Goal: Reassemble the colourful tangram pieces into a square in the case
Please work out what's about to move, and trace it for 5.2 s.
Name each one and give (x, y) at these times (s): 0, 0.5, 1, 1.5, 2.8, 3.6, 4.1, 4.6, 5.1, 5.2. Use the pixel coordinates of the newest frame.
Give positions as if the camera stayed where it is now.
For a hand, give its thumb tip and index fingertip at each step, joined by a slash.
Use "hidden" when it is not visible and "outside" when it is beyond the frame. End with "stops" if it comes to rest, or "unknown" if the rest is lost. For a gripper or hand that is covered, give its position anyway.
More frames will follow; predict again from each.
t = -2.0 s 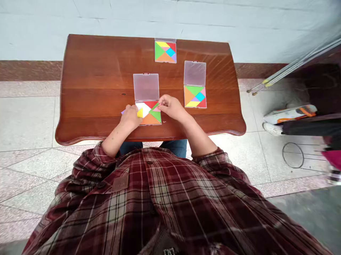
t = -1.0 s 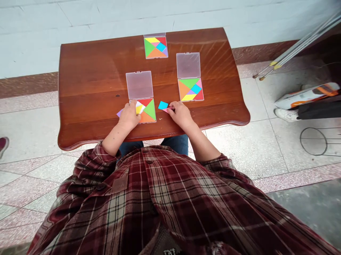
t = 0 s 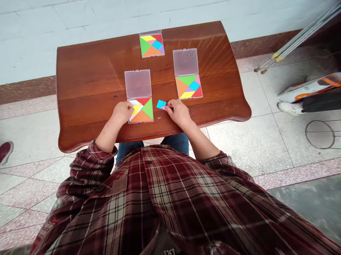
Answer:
yellow parallelogram tangram piece: (136, 110) (134, 108) (137, 105) (136, 104) (139, 104) (139, 104) (139, 102) (138, 103) (141, 105) (140, 106)
left hand: (132, 110)/(133, 113) (129, 108)/(134, 107) (135, 101)/(140, 104) (132, 108)/(131, 104) (136, 107)/(137, 103) (136, 107)/(136, 103) (133, 104)/(137, 104) (134, 106)/(137, 108) (138, 108)/(138, 105) (139, 109)/(139, 106)

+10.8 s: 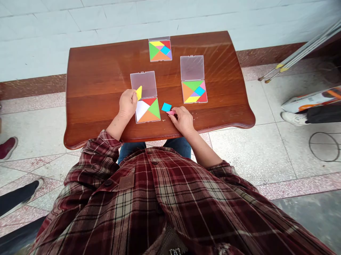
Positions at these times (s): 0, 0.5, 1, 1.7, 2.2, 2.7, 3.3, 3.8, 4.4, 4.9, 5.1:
yellow parallelogram tangram piece: (139, 93) (130, 113) (129, 114) (137, 118) (147, 123) (157, 118) (156, 108) (156, 108) (154, 112) stops
left hand: (134, 94)/(137, 98) (126, 112)/(129, 114) (124, 113)/(127, 116) (133, 116)/(135, 120) (137, 120)/(139, 122) (131, 120)/(125, 112) (130, 119)/(125, 114) stops
right hand: (170, 114)/(171, 112) (161, 108)/(159, 104) (150, 104)/(149, 101) (143, 112)/(140, 110) (148, 116)/(150, 118) (160, 112)/(162, 114) (160, 107)/(164, 107) (160, 106)/(163, 106) (159, 111)/(160, 111) stops

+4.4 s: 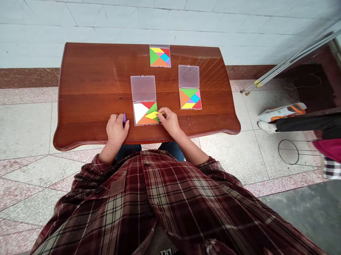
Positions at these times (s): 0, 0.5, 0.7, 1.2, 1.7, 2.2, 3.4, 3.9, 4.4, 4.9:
yellow parallelogram tangram piece: (152, 115) (153, 117) (154, 116) (152, 119) (154, 118) (154, 118) (154, 115) (145, 100) (147, 103) (146, 104)
red triangle tangram piece: (149, 105) (149, 105) (149, 105) (149, 105) (149, 105) (149, 104) (149, 97) (128, 109) (128, 111) (129, 113)
left hand: (128, 122)/(124, 117) (127, 121)/(124, 116) (127, 121)/(124, 117) (126, 121)/(123, 116) (133, 108)/(133, 106) (145, 107)/(145, 105) (142, 99)/(143, 98) (122, 114)/(123, 116) (123, 118)/(124, 118) (123, 117)/(125, 118)
right hand: (158, 115)/(158, 115) (159, 116)/(158, 115) (158, 115)/(159, 115) (157, 117)/(157, 116) (160, 117)/(159, 116) (159, 117)/(158, 117) (161, 114)/(161, 113) (152, 101)/(152, 101) (155, 99)/(153, 101) (147, 106)/(145, 103)

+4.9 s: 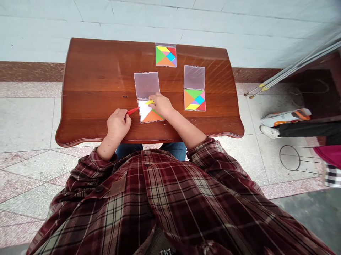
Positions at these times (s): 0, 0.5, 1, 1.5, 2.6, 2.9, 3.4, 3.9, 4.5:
right hand: (150, 105)/(149, 102) (158, 101)/(154, 96) (157, 101)/(153, 100) (146, 107)/(145, 105) (154, 100)/(150, 101) (157, 103)/(155, 103) (153, 104)/(151, 103) (165, 95)/(162, 95) (152, 103)/(146, 102)

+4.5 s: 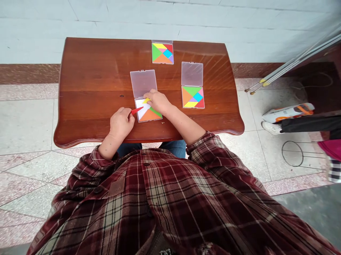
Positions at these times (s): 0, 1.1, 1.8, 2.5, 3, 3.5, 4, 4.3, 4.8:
red triangle tangram piece: (136, 110) (133, 109) (147, 107) (138, 101) stops
left hand: (130, 116)/(132, 116) (128, 114)/(130, 117) (135, 118)/(136, 119) (142, 121)/(139, 112) (142, 121)/(139, 111) (141, 121)/(139, 113) stops
right hand: (149, 102)/(144, 101) (152, 100)/(149, 99) (150, 105)/(152, 106) (143, 98)/(147, 101) (148, 100)/(145, 99) (145, 99)/(143, 100) (146, 97)/(143, 99) (143, 98)/(141, 100) (149, 93)/(146, 94)

